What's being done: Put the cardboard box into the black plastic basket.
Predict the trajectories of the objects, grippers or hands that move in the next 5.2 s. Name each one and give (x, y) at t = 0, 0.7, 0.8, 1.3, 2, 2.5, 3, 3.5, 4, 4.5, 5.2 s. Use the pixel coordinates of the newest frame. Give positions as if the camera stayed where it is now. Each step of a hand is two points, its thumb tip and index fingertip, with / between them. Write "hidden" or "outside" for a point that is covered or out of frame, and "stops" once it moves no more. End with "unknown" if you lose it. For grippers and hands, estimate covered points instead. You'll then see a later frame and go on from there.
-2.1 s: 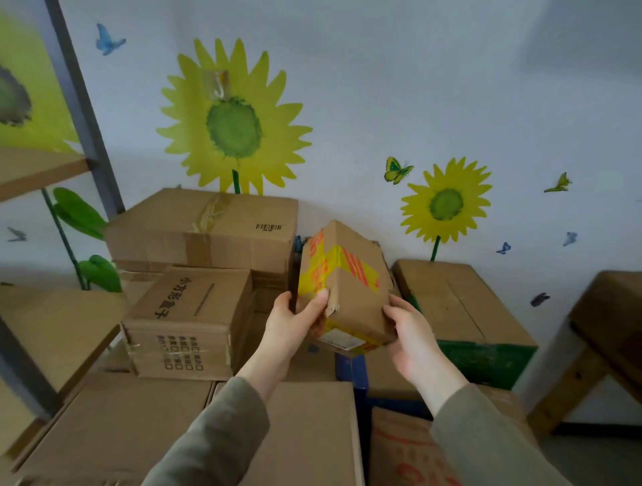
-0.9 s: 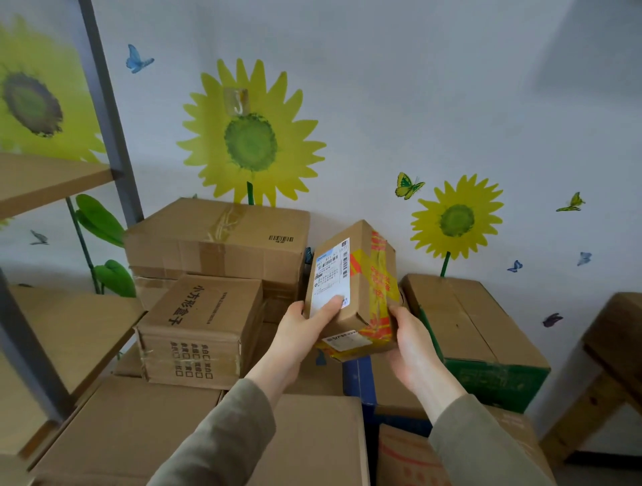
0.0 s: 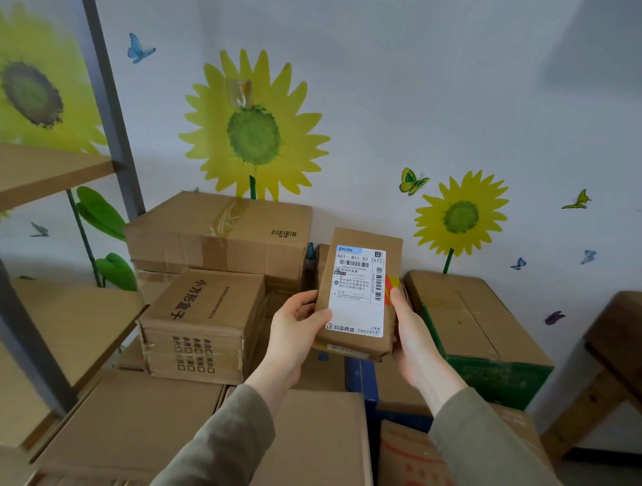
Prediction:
small cardboard box with yellow and red tape: (359, 292) (353, 290) (353, 289) (349, 300) (374, 325) (502, 388) outside outside outside outside outside
left hand: (328, 310)/(320, 290) (326, 312)/(311, 290) (325, 312)/(313, 290) (321, 316)/(311, 299) (345, 333)/(336, 315) (472, 378)/(459, 360) outside outside outside outside outside
right hand: (388, 289)/(370, 292) (384, 290)/(365, 292) (384, 290)/(364, 292) (381, 298)/(360, 304) (409, 324)/(387, 326) (550, 396)/(522, 389) outside outside outside outside outside

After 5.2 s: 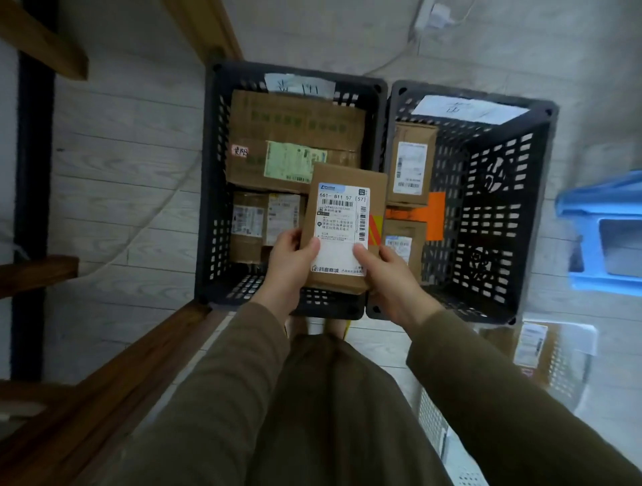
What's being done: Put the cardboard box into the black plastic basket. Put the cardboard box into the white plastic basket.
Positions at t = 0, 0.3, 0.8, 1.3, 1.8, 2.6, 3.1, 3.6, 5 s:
small cardboard box with yellow and red tape: (342, 228) (332, 240) (331, 236) (333, 235) (332, 235) (332, 234) (333, 235) (332, 236) outside
left hand: (317, 239)/(310, 228) (310, 244)/(309, 234) (311, 245)/(309, 235) (313, 249)/(302, 249) (314, 249)/(305, 249) stops
right hand: (355, 244)/(355, 242) (335, 256)/(339, 256) (332, 256)/(332, 261) (332, 255)/(331, 262) (332, 254)/(329, 261) (332, 254)/(332, 263) stops

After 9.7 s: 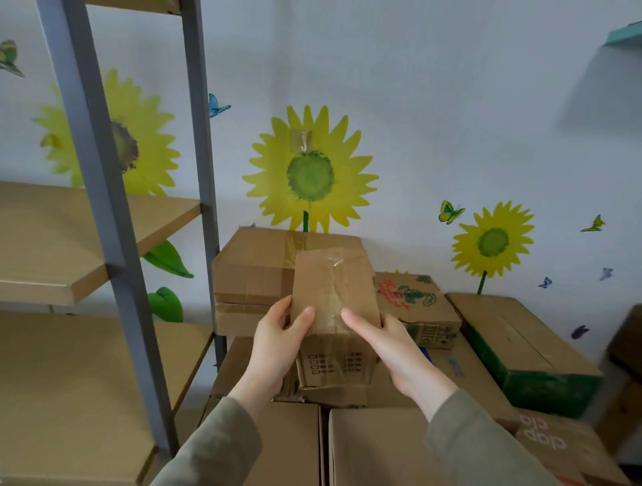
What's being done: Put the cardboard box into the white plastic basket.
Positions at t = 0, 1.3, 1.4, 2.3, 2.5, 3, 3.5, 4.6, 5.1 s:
square cardboard box with black Chinese print: (335, 317) (344, 318) (346, 320) (349, 322) (342, 328) (339, 330) (338, 332) outside outside
left hand: (308, 304)/(294, 289) (296, 308)/(282, 296) (302, 312)/(289, 293) (311, 300)/(306, 308) (299, 299)/(291, 299) (292, 303)/(292, 309) (296, 312)/(291, 301) outside outside
right hand: (343, 303)/(347, 308) (399, 308)/(384, 311) (402, 300)/(382, 314) (388, 326)/(379, 324) (379, 343)/(375, 318) (366, 338)/(365, 326) (373, 331)/(365, 324) outside unknown

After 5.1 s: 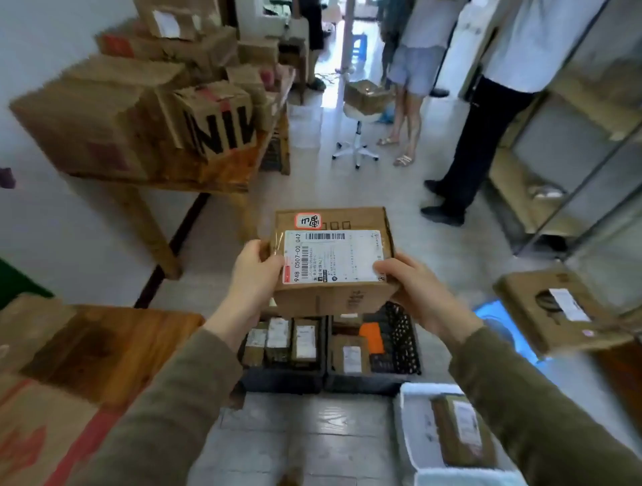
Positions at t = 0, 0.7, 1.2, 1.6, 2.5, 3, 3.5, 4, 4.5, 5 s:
square cardboard box with black Chinese print: (333, 261) (540, 380) outside outside outside outside outside outside outside outside
left hand: (283, 252)/(281, 248) (500, 339)/(500, 335) (641, 456)/(636, 452) outside outside outside outside outside outside outside
right hand: (372, 268)/(365, 264) (579, 429)/(577, 423) outside outside outside outside outside outside outside outside

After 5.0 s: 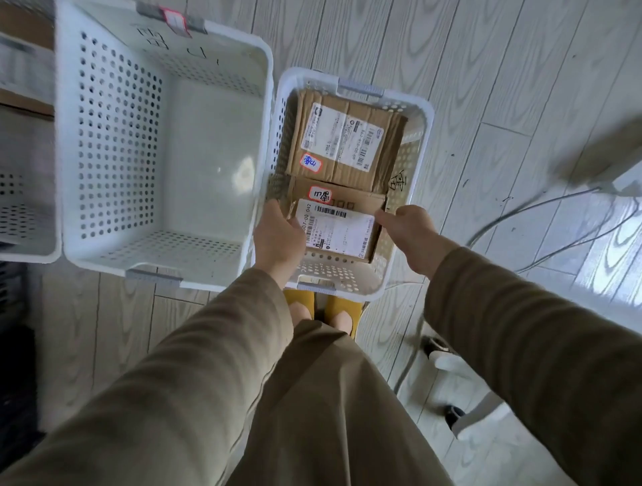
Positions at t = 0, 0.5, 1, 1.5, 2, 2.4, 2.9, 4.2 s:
left hand: (293, 210)/(291, 203) outside unknown
right hand: (377, 213)/(396, 222) (233, 14)/(268, 92) unknown

